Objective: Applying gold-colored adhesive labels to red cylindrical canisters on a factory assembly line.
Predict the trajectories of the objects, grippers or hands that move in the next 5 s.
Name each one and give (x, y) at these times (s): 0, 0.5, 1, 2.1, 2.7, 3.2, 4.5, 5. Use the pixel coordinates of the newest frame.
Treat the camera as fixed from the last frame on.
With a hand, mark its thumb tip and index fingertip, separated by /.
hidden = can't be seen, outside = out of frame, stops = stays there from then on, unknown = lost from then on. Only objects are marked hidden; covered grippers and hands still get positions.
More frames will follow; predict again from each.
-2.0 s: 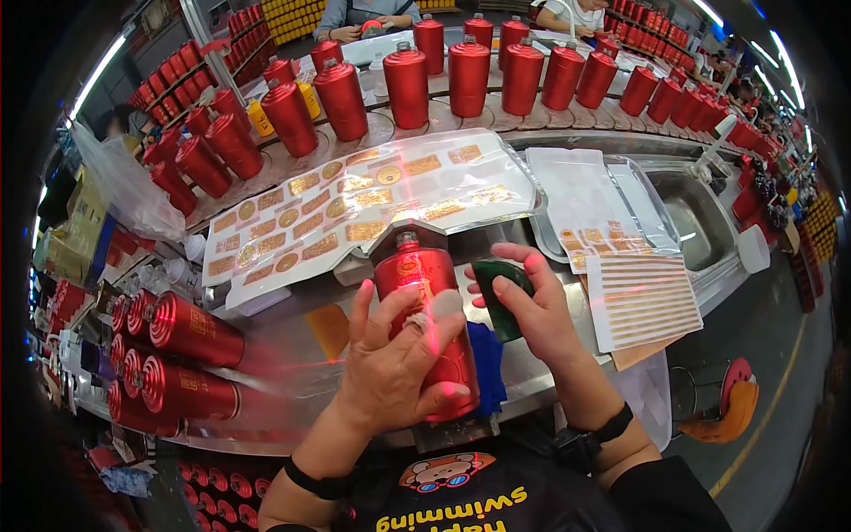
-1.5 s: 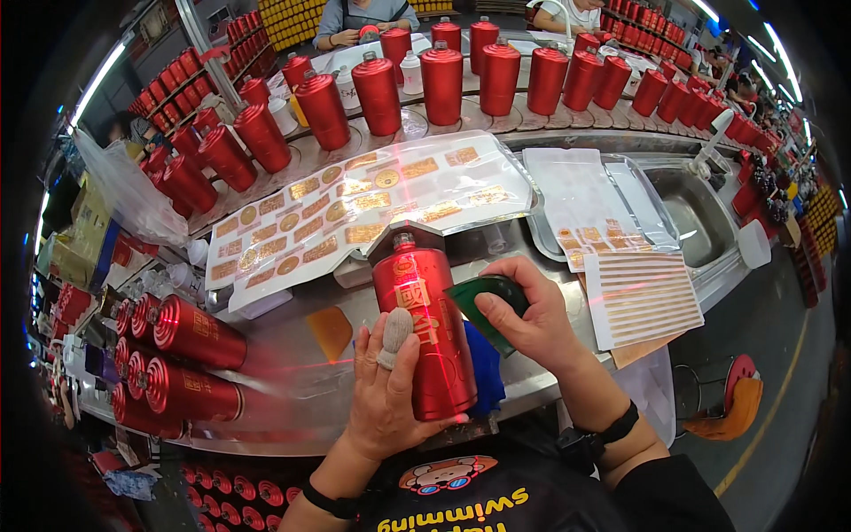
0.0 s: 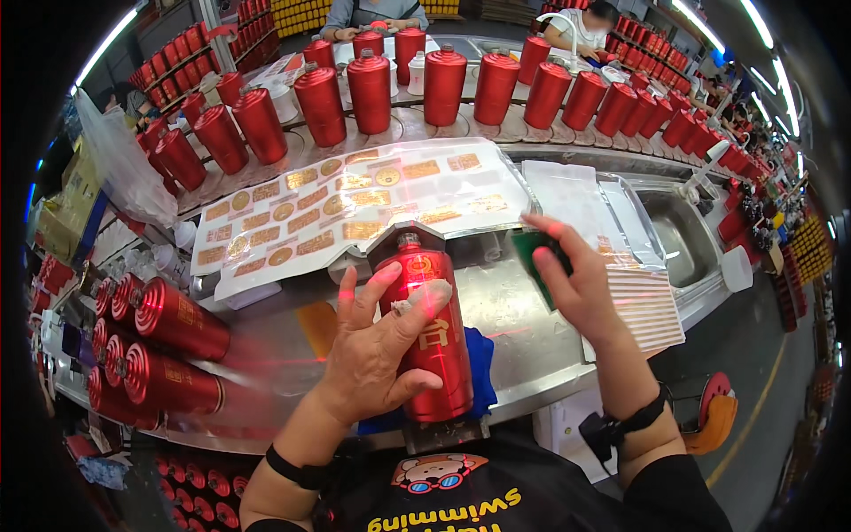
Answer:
red canister with gold characters: (424, 329) (396, 304) (388, 301) (314, 322) (314, 322) (314, 322) (314, 322) (338, 319)
gold label strip with round emblem: (388, 177) (389, 177) (388, 177) (308, 160) (283, 199) (285, 192) (502, 199) (428, 236)
left hand: (452, 396)/(437, 300) (426, 418)/(429, 365) (425, 410)/(427, 366) (317, 189)/(325, 179) (251, 194)/(263, 183) (249, 202)/(262, 200) (282, 300)/(284, 304) (334, 289)/(331, 247)
right hand: (535, 260)/(525, 232) (434, 161)/(429, 156) (410, 175)/(397, 163) (326, 176)/(319, 146) (324, 212)/(337, 211) (323, 177)/(338, 190) (525, 200)/(534, 201) (454, 210)/(476, 205)

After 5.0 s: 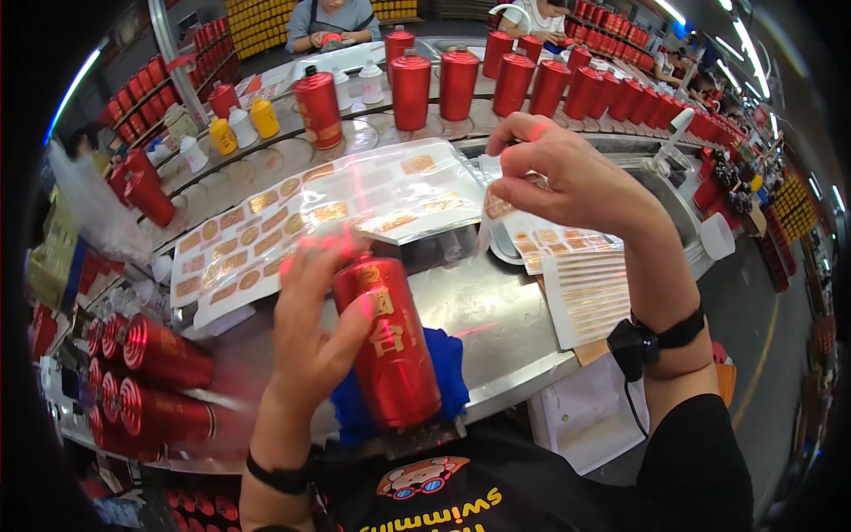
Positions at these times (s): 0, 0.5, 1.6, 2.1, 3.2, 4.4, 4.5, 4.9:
gold label strip with round emblem: (489, 219) (418, 328) (422, 425) (396, 378) (402, 380) stops
left hand: (368, 301)/(358, 250) (394, 343)/(395, 336) (389, 442)/(398, 450) (357, 384)/(353, 401) (368, 388)/(353, 401) (383, 426)/(384, 421) (378, 426)/(384, 424) (377, 420)/(382, 418)
right hand: (500, 191)/(519, 185) (476, 279)/(512, 274) (467, 392)/(486, 384) (443, 357)/(460, 359) (443, 359)/(455, 356) (454, 414)/(430, 404) (453, 412)/(430, 404) (454, 410)/(437, 400)

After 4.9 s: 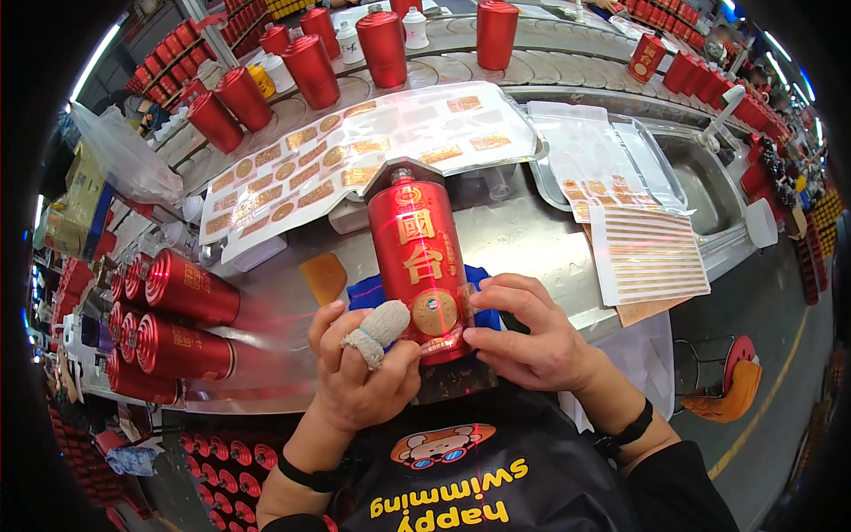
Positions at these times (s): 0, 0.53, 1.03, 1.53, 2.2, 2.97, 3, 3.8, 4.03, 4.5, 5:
left hand: (402, 354)/(407, 351) (391, 358)/(395, 355) (437, 347)/(443, 331) (450, 344)/(432, 333) (435, 374)/(403, 345) (428, 344)/(383, 288) (429, 343)/(383, 286) (436, 371)/(386, 289) (430, 368)/(386, 286) (429, 355)/(383, 285) (427, 365)/(386, 287)
right hand: (485, 353)/(469, 337) (485, 347)/(475, 326) (488, 339)/(475, 317) (472, 341)/(468, 320) (486, 340)/(481, 331) unknown

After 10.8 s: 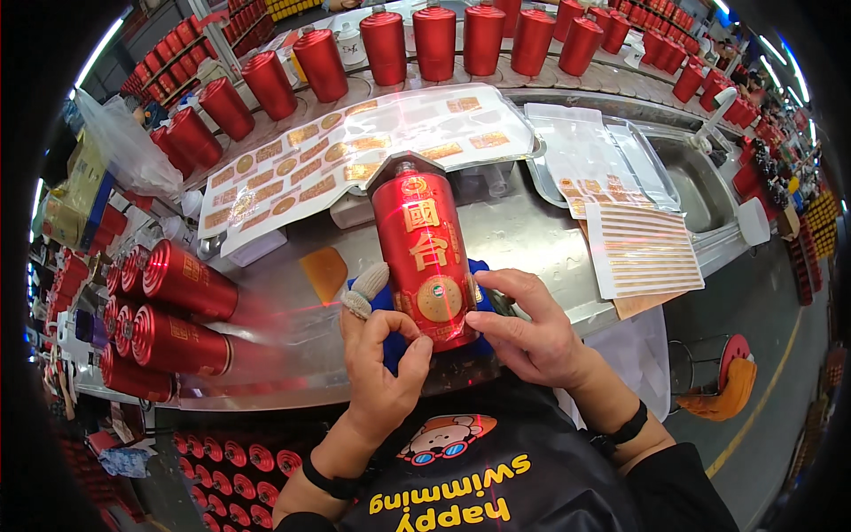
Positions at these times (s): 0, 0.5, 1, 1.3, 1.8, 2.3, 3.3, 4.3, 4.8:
green plastic scraper: hidden hidden hidden hidden (512, 346) (509, 350) (489, 369) (504, 355) (499, 359)
left hand: (423, 340)/(409, 338) (417, 337)/(409, 338) (415, 338)/(405, 338) (412, 336)/(401, 339) (416, 346)/(412, 327) (450, 332)/(453, 318) (431, 339)/(436, 316) (433, 338)/(434, 316) (444, 351)/(452, 329)
right hand: (488, 335)/(469, 316) (496, 326)/(481, 306) (497, 328)/(478, 306) (505, 323)/(488, 300) (516, 332)/(495, 303) (513, 336)/(495, 311) (493, 352)/(473, 333) (507, 352)/(495, 312) (503, 348)/(485, 319)

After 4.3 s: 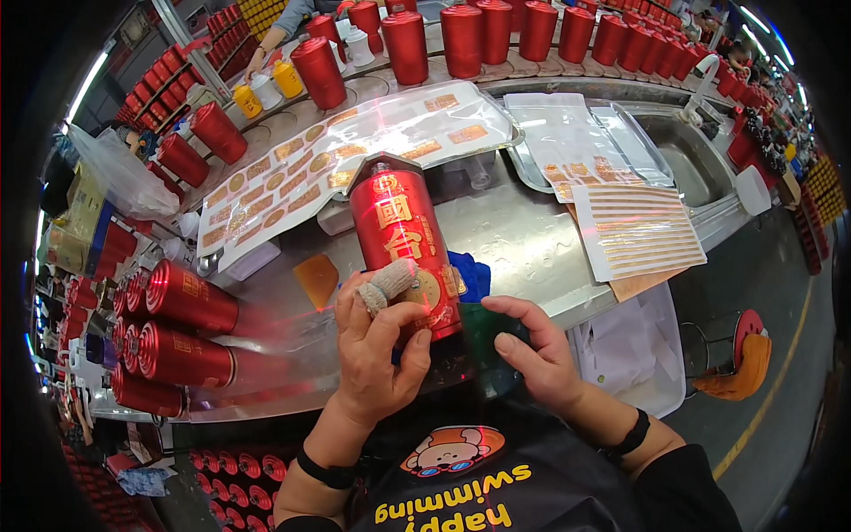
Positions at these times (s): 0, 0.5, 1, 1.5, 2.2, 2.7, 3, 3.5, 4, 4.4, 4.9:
green plastic scraper: (493, 347) (488, 351) (496, 345) (493, 282) (481, 309) (479, 307) (478, 305) (485, 293) (477, 300) (438, 288) hidden
left hand: (419, 334)/(416, 311) (432, 346)/(436, 322) (443, 358)/(443, 320) (422, 349)/(405, 315) (389, 325)/(372, 288) (436, 321)/(366, 273) (434, 326)/(367, 271) (427, 325)/(365, 267) (415, 325)/(366, 266) (414, 339)/(367, 270) (423, 351)/(369, 284)
right hand: (497, 344)/(481, 304) (492, 340)/(471, 311) (498, 335)/(479, 306) (504, 321)/(479, 288) (487, 332)/(449, 312) (487, 332)/(450, 311) (487, 331)/(450, 310) (488, 320)/(453, 297) (484, 325)/(444, 307) (463, 308)/(438, 276) (454, 357)/(424, 342)

